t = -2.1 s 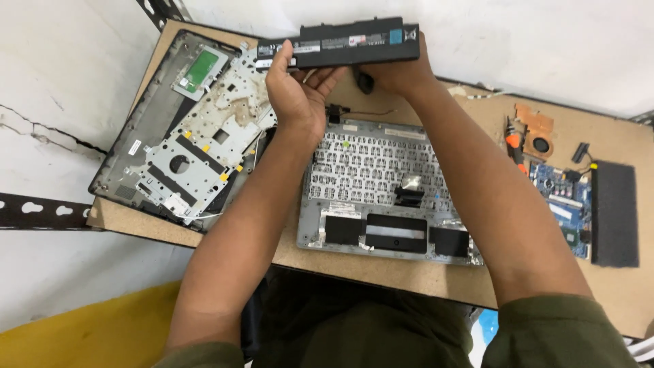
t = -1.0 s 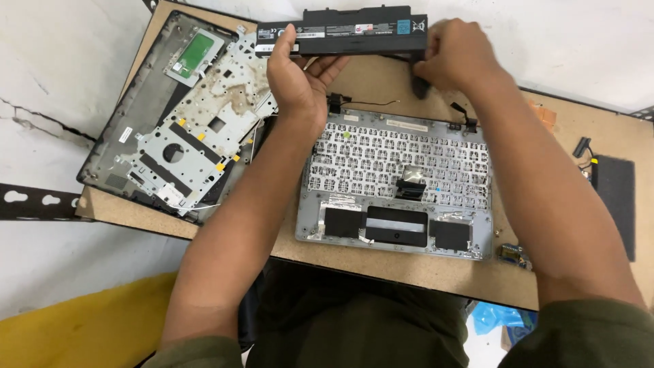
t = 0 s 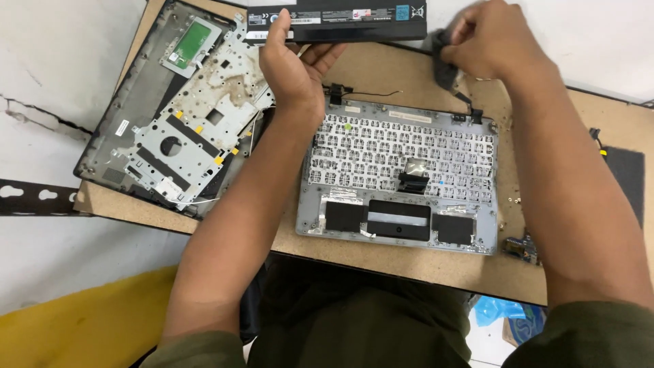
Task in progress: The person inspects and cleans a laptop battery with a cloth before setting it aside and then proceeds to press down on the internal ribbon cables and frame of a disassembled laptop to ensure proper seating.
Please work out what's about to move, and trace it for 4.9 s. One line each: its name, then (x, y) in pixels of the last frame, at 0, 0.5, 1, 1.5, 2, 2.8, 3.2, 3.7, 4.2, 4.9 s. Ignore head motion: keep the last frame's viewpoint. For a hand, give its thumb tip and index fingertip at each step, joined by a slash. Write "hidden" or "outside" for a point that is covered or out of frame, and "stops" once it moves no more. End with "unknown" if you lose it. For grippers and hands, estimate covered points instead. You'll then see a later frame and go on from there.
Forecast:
black laptop battery: (336, 20) (338, 22) (340, 23) (344, 26) (349, 27) (353, 26) (373, 43) (376, 44) (378, 45) (387, 53)
dark grey cleaning cloth: (443, 59) (422, 63) (395, 65) (403, 69) (424, 69) (444, 70) (474, 56) (476, 53) (493, 44) (514, 40)
left hand: (286, 17)/(305, 14) (287, 20)/(305, 18) (289, 18)/(309, 17) (295, 21)/(313, 20) (298, 21)/(317, 20) (308, 13)/(321, 22) (341, 20)/(334, 33) (325, 12)/(315, 21) (342, 26)/(322, 6) (353, 44)/(332, 20)
right hand: (447, 54)/(453, 53) (430, 61)/(433, 61) (400, 57)/(414, 59) (405, 62)/(408, 55) (424, 61)/(433, 61) (445, 63)/(455, 71) (483, 44)/(495, 55) (485, 42)/(497, 46) (507, 30)/(523, 38) (518, 27)/(533, 22)

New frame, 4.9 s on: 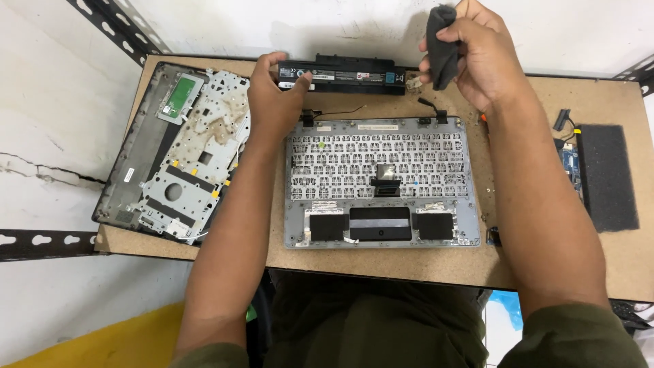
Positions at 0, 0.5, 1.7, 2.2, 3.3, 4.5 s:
black laptop battery: (341, 76) (341, 78) (354, 80) (351, 80) stops
dark grey cleaning cloth: (441, 47) (439, 49) (430, 53) (420, 56) (417, 60) (423, 123)
left hand: (308, 73)/(288, 56) (306, 76)/(287, 60) (313, 84)/(306, 60) (309, 81)/(301, 61) (307, 77)/(303, 72) (415, 138)/(418, 108)
right hand: (443, 36)/(453, 29) (440, 37)/(456, 34) (431, 62)/(414, 69) (412, 66)/(408, 80) (404, 69)/(402, 82) (415, 132)/(418, 120)

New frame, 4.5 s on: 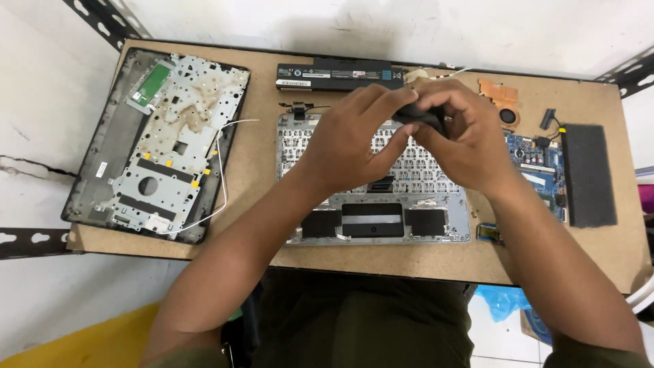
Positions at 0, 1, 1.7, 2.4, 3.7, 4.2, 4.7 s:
dark grey cleaning cloth: (421, 114) (414, 135) (432, 118) (430, 180) (394, 193) (404, 193) (384, 190)
left hand: (413, 130)/(417, 98) (400, 159)/(406, 144) (401, 176)/(409, 140) (386, 185)/(388, 165) (378, 176)/(384, 161) (378, 177)/(381, 157) (370, 176)/(373, 154)
right hand: (412, 123)/(416, 111) (417, 133)/(411, 119) (431, 129)/(431, 104) (428, 189)/(420, 184) (402, 203)/(378, 195) (404, 200)/(386, 195) (396, 196)/(379, 184)

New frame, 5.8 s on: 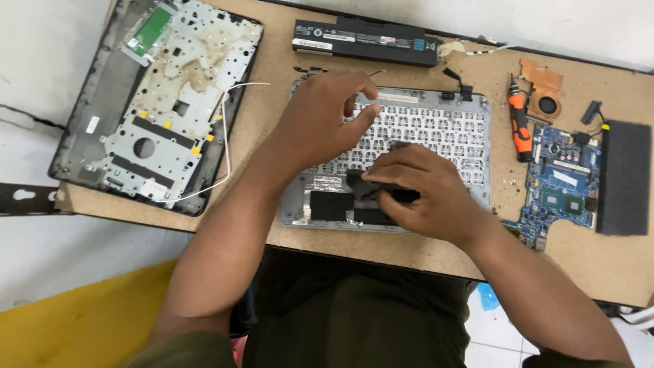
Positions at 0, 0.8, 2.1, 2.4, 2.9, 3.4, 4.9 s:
dark grey cleaning cloth: (370, 186) (353, 145) (280, 182) (265, 171) (236, 164) (275, 173) (234, 167)
left hand: (378, 108)/(375, 103) (358, 157)/(364, 133) (297, 178)/(304, 177) (281, 168)/(287, 164) (243, 159)/(252, 155) (289, 184)/(302, 186) (260, 161)/(253, 158)
right hand: (377, 187)/(364, 178) (389, 165)/(409, 135) (384, 169)/(385, 162) stops

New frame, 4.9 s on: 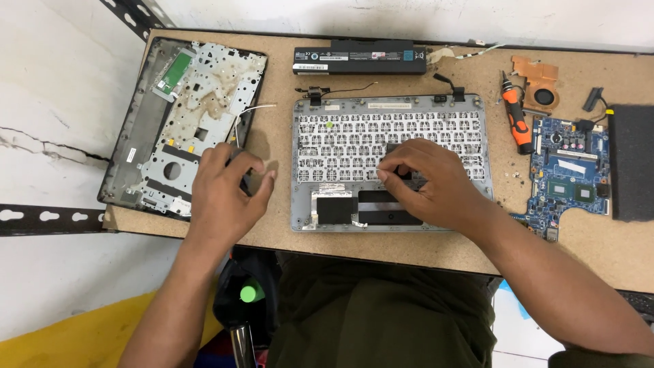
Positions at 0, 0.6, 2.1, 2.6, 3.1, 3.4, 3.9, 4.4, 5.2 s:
dark grey cleaning cloth: (245, 180) (250, 185) (266, 191) (295, 205) (293, 206) (283, 221) (282, 215) (277, 208) (281, 189)
left hand: (268, 173)/(261, 171) (269, 169)/(271, 170) (278, 198)/(273, 180) (308, 203)/(307, 194) (292, 218)/(300, 195) (283, 227)/(292, 209) (282, 224)/(289, 208) (278, 211)/(282, 199) (281, 190)/(284, 178)

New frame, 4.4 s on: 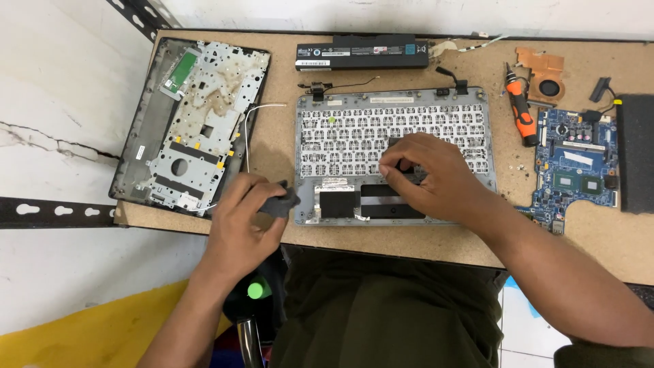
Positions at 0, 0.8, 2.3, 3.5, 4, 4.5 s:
dark grey cleaning cloth: (280, 201) (284, 183) (310, 200) (298, 199) stops
left hand: (281, 204)/(285, 193) (284, 184)/(286, 172) (316, 203)/(320, 187) (307, 196)/(299, 189) (309, 201)/(298, 188) (310, 202)/(295, 190)
right hand: (383, 165)/(378, 164) (385, 164)/(379, 162) (389, 167)/(381, 161) (339, 261)/(320, 228) (355, 288)/(341, 268) (443, 258)/(434, 227)

